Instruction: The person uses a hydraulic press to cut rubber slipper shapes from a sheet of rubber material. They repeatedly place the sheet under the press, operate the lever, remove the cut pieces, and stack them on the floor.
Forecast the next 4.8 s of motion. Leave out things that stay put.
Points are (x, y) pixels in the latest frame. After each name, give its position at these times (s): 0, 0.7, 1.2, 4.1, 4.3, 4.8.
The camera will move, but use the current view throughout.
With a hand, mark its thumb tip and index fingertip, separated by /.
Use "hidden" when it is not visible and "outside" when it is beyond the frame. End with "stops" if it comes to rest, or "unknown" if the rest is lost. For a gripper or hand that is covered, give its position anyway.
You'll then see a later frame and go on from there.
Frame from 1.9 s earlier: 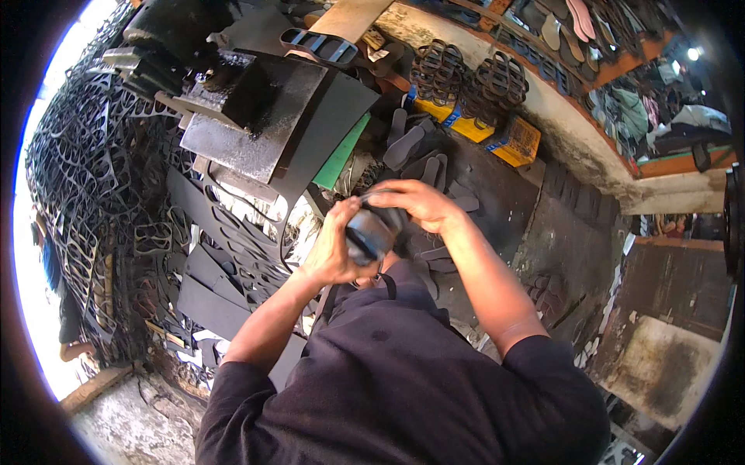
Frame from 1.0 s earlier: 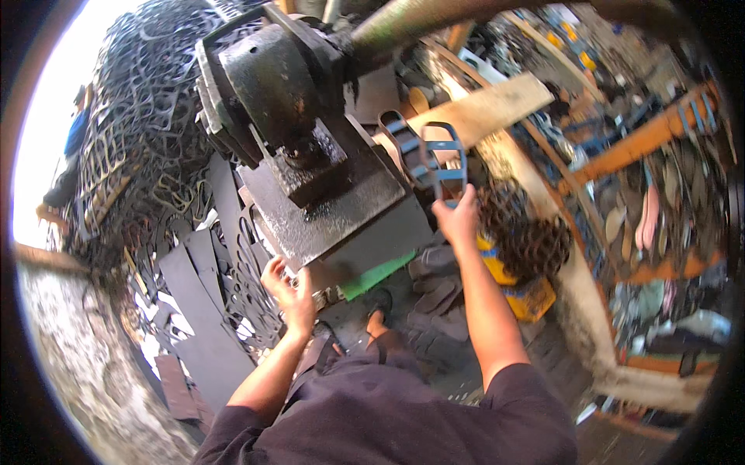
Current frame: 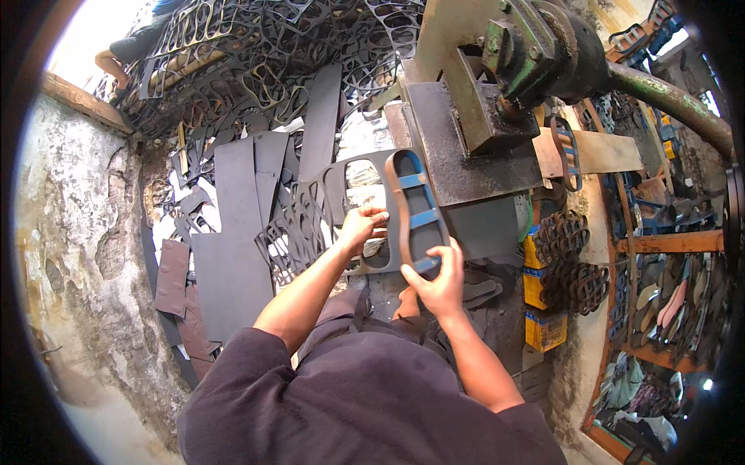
sole-shaped metal cutting die with blue crossbars: (417, 212) (407, 201) (436, 207) (368, 216) (388, 207) (254, 234)
dark rubber sheet with sole-shaped holes: (390, 221) (379, 212) (405, 213) (450, 238) (443, 237) (410, 204)
dark cut rubber sole: hidden hidden hidden (368, 216) (393, 207) (268, 245)
left hand: (387, 214)/(389, 213) (389, 214)/(391, 212) (420, 195)/(417, 197) (402, 195)/(369, 188) (399, 213)/(374, 175) (286, 291)/(256, 183)
right hand: (405, 270)/(432, 253) (394, 249)/(420, 233) (447, 254)/(471, 234) (512, 221)/(521, 194) (445, 253)/(456, 216) (453, 211)/(475, 190)

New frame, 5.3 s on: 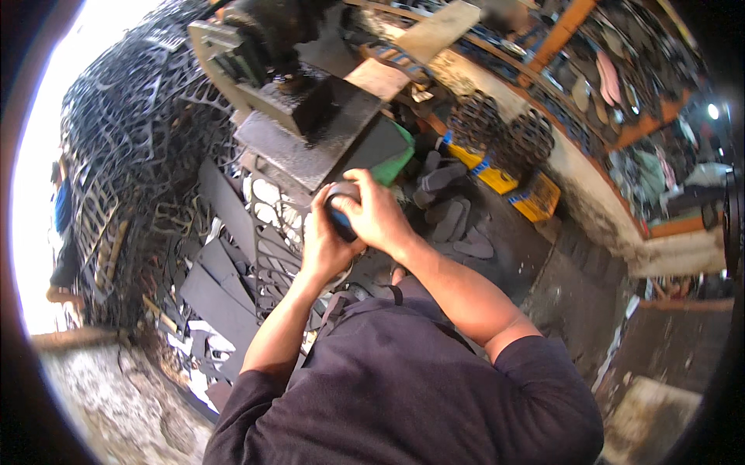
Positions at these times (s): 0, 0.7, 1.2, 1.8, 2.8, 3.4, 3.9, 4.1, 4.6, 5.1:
sole-shaped metal cutting die with blue crossbars: (398, 62) (398, 62) (398, 62) (398, 62) (309, 191) (321, 194) (345, 180) (352, 166) hidden hidden
sole-shaped metal cutting die with blue crossbars: (342, 212) (332, 219) (398, 132) (408, 65) (385, 80) stops
dark rubber sheet with sole-shaped holes: (349, 163) (349, 163) (346, 177) (349, 225) (311, 226) (321, 225) (329, 219) (326, 204) (299, 194) (304, 175)
dark cut rubber sole: (346, 203) (459, 283) hidden hidden hidden hidden hidden hidden hidden hidden
left hand: (366, 237)/(327, 186) (354, 240)/(337, 193) (351, 203)/(325, 183) (320, 224)/(306, 222) (308, 202)/(307, 199) (312, 197)/(301, 192) (281, 225)/(278, 236) (271, 222)/(284, 222) (230, 150)/(215, 148) outside
right hand: (340, 202)/(349, 181) (465, 294)/(461, 295) (398, 174)/(423, 134) (412, 79)/(419, 77) (337, 224)/(341, 193) (365, 230)/(365, 197) (374, 197)/(377, 167) (368, 177)/(375, 148) (375, 140)/(386, 132) (540, 15)/(566, 5)

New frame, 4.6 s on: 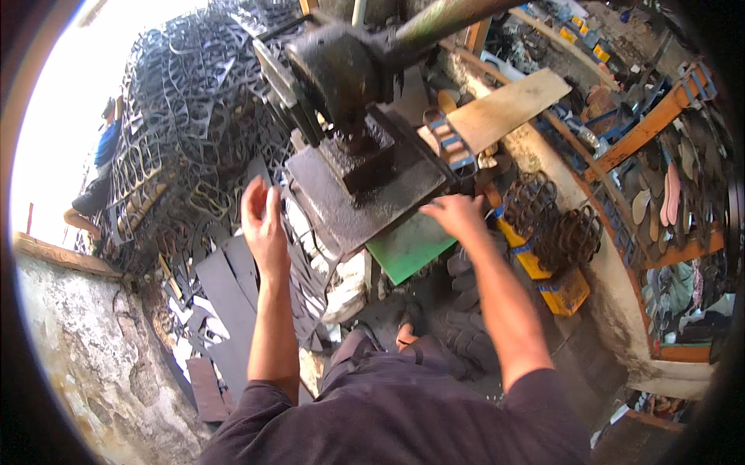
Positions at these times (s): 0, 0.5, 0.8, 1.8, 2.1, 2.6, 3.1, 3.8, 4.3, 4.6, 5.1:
sole-shaped metal cutting die with blue crossbars: hidden hidden hidden (343, 270) (285, 272) (366, 269) (484, 128) (478, 126) stops
sole-shaped metal cutting die with blue crossbars: (448, 141) (448, 141) (448, 141) (448, 141) (448, 141) (448, 141) (448, 141) (439, 243) (413, 265) stops
dark rubber sheet with sole-shaped holes: (332, 253) (338, 262) (347, 275) (347, 275) (359, 283) (326, 266) (380, 260) (407, 280) (382, 295) stops
long metal press lever: (454, 16) (438, 46) (455, 172) outside stops
left hand: (273, 191)/(259, 180) (669, 76)/(643, 58) (480, 245)/(492, 228) (359, 257)/(318, 257) (295, 276)/(262, 253) (392, 259)/(340, 251) (385, 281)/(365, 257) (402, 328)/(399, 298) (401, 252)/(383, 238) (403, 254)/(389, 236) (400, 254)/(391, 236)
right hand: (424, 213)/(437, 205) (633, 140)/(661, 133) (467, 252)/(500, 235) (520, 111)/(541, 61) (387, 273)/(386, 241) (386, 317)/(413, 268) (486, 151)/(503, 138) (429, 299)/(449, 288) (400, 305)/(422, 291) (407, 323)/(449, 296) (412, 321)/(442, 296)

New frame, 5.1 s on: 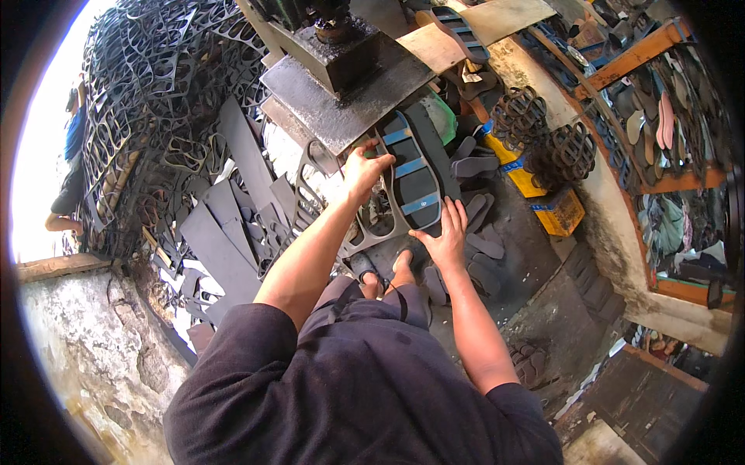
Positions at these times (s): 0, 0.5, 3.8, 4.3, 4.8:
sole-shaped metal cutting die with blue crossbars: (411, 171) (405, 168) (290, 250) (248, 381) (259, 257)
dark rubber sheet with sole-shaped holes: (378, 209) (371, 206) (291, 218) (123, 232) hidden
left hand: (391, 159)/(378, 144) (349, 174)/(324, 172) (274, 249)/(279, 243) (238, 390)/(227, 358) (240, 268)/(253, 240)
right hand: (412, 233)/(441, 202) (420, 229)/(441, 200) (405, 236)/(368, 172) unknown

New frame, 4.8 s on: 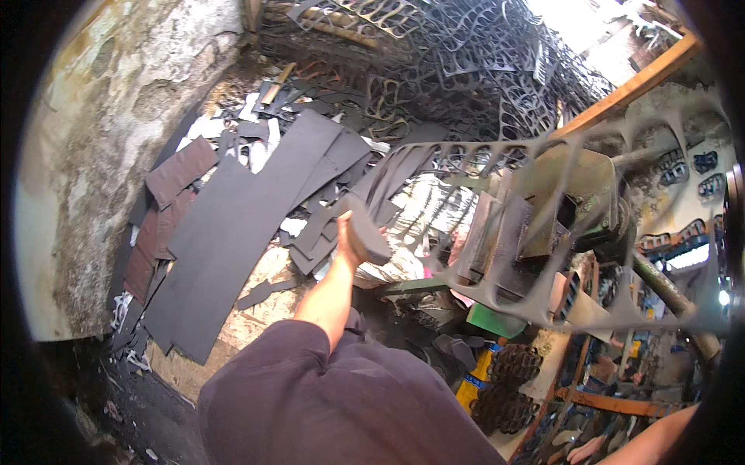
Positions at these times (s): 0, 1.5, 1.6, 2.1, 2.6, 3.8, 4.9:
sole-shaped metal cutting die with blue crossbars: (363, 230) (251, 237) (319, 210) (517, 321) (567, 305) hidden hidden
left hand: (346, 213)/(367, 215) (242, 221)/(250, 202) (310, 213)/(299, 185) (516, 310)/(502, 282) (412, 264)/(395, 236) (225, 339)/(210, 336) (230, 276)/(224, 257)

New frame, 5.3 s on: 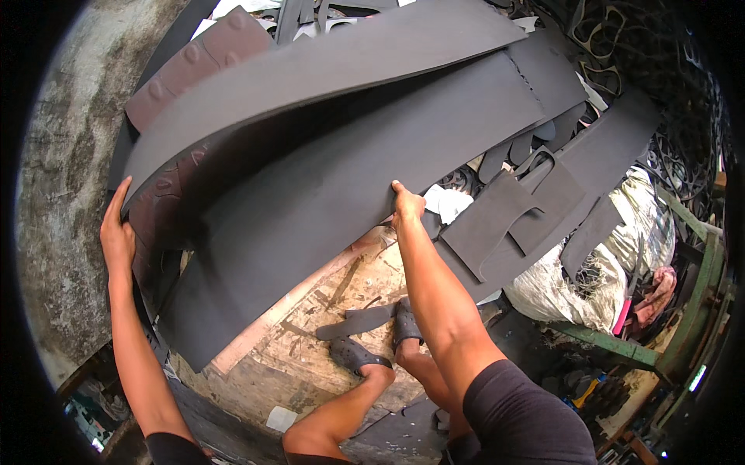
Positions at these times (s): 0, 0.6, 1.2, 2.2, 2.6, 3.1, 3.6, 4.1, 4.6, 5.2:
sole-shaped metal cutting die with blue crossbars: hidden hidden hidden hidden hidden (661, 427) (639, 436) (622, 451) (682, 383) (693, 381)
sole-shaped metal cutting die with blue crossbars: hidden hidden hidden hidden hidden (661, 424) (642, 438) (625, 458) hidden hidden
long uncut dark rubber sheet: (349, 186) (614, 342) hidden (658, 430) (683, 373) (680, 349) (667, 349) (676, 364) (678, 372) (674, 395)
long uncut dark rubber sheet: (314, 76) (182, 220) stops
left hand: (123, 231)/(130, 184) (221, 396)/(243, 374) outside/(189, 458) unknown

